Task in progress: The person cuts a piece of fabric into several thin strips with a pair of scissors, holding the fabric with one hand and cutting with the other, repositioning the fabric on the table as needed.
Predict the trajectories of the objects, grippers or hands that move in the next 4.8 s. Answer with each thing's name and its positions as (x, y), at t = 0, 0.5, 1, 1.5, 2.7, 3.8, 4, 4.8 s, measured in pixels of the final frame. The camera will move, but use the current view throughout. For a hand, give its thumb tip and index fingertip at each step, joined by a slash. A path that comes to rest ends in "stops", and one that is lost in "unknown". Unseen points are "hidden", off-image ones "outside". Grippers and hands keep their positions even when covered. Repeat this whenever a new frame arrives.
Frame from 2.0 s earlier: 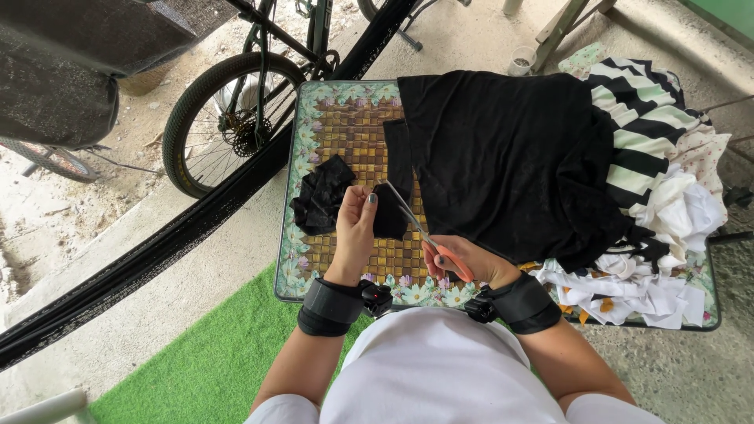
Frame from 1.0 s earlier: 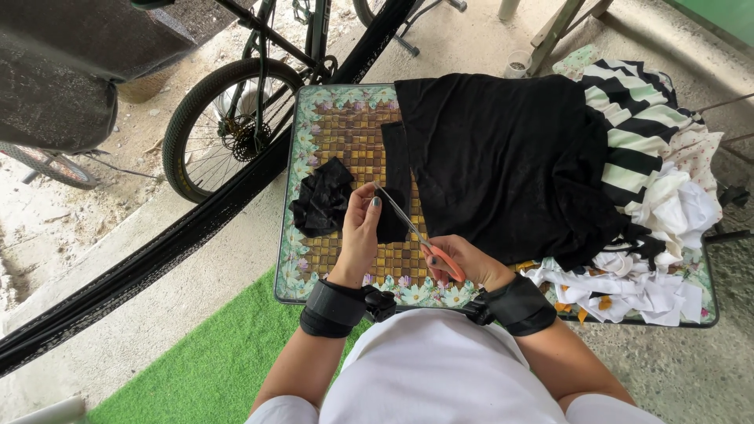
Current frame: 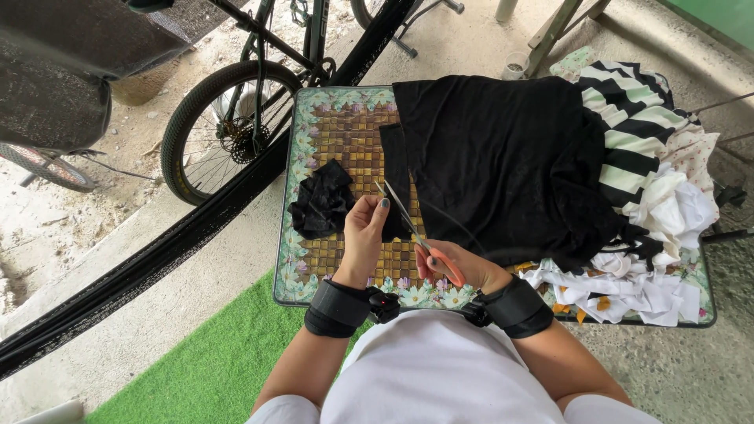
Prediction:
orange-handled scissors: (419, 239) (421, 239) (442, 210) (512, 195) (508, 274) (535, 253) (521, 245) (483, 284)
black fabric strip: (396, 186) (398, 186) (397, 187) (403, 178) (311, 162) hidden hidden hidden
large black fabric: (502, 168) (502, 168) (502, 168) (502, 168) (502, 168) (502, 168) (502, 168) (487, 145)
left hand: (384, 202)/(388, 206) (382, 200)/(385, 200) (394, 213)/(401, 215) (398, 221)/(401, 204) (330, 178)/(309, 157) (415, 99)/(402, 79) (426, 120)/(424, 100) (431, 254)/(435, 251)
right hand: (428, 258)/(422, 266) (423, 257)/(425, 265) (429, 240)/(432, 237) (512, 219)/(508, 219) (515, 289)/(528, 292) (538, 270)/(547, 271) (530, 259)/(540, 261) (490, 300)/(500, 313)

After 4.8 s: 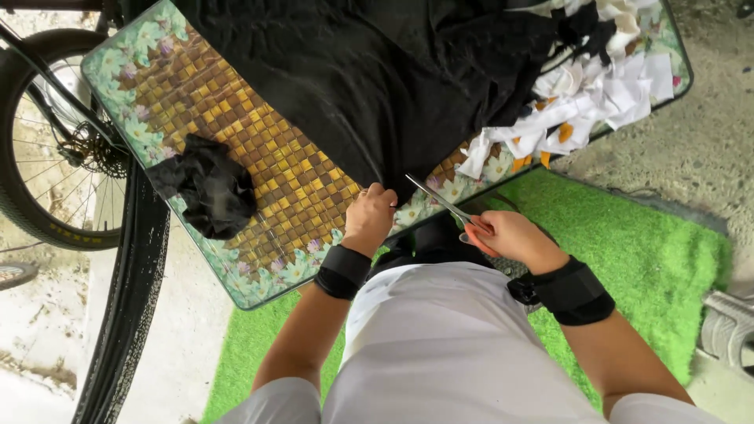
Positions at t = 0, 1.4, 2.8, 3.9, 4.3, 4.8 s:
orange-handled scissors: (457, 213) (452, 248) (421, 227) (427, 230) (424, 226) (414, 218)
large black fabric: (371, 71) (364, 87) stops
left hand: (390, 208)/(392, 203) (383, 221)/(387, 217) (390, 222)/(389, 218) (387, 215)/(392, 211) stops
right hand: (470, 228)/(486, 233) (456, 258)/(463, 270) (420, 237)/(432, 254) (423, 242)/(438, 257) (419, 238)/(433, 255) (409, 233)/(426, 249)

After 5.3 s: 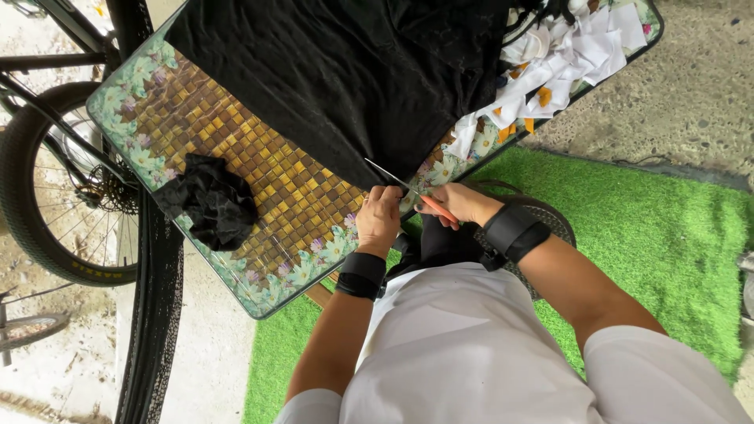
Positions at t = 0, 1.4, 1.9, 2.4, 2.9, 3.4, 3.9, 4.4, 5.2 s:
orange-handled scissors: (419, 196) (407, 183) (393, 176) (381, 163) (365, 149) (347, 132) (333, 111) (318, 95) (299, 75)
left hand: (396, 200)/(400, 195) (407, 204)/(355, 172) (411, 206)/(359, 173) (412, 209)/(361, 174) (415, 207)/(364, 174) (417, 206)/(366, 174) (419, 199)/(369, 169) (421, 195)/(371, 164) (421, 193)/(372, 162)
right hand: (417, 209)/(430, 217) (404, 196)/(424, 210) (388, 186)/(411, 202) (377, 173)/(399, 188) (361, 157)/(384, 176) (342, 143)/(369, 163) (330, 121)/(355, 140) (312, 103)/(340, 123) (291, 83)/(321, 104)

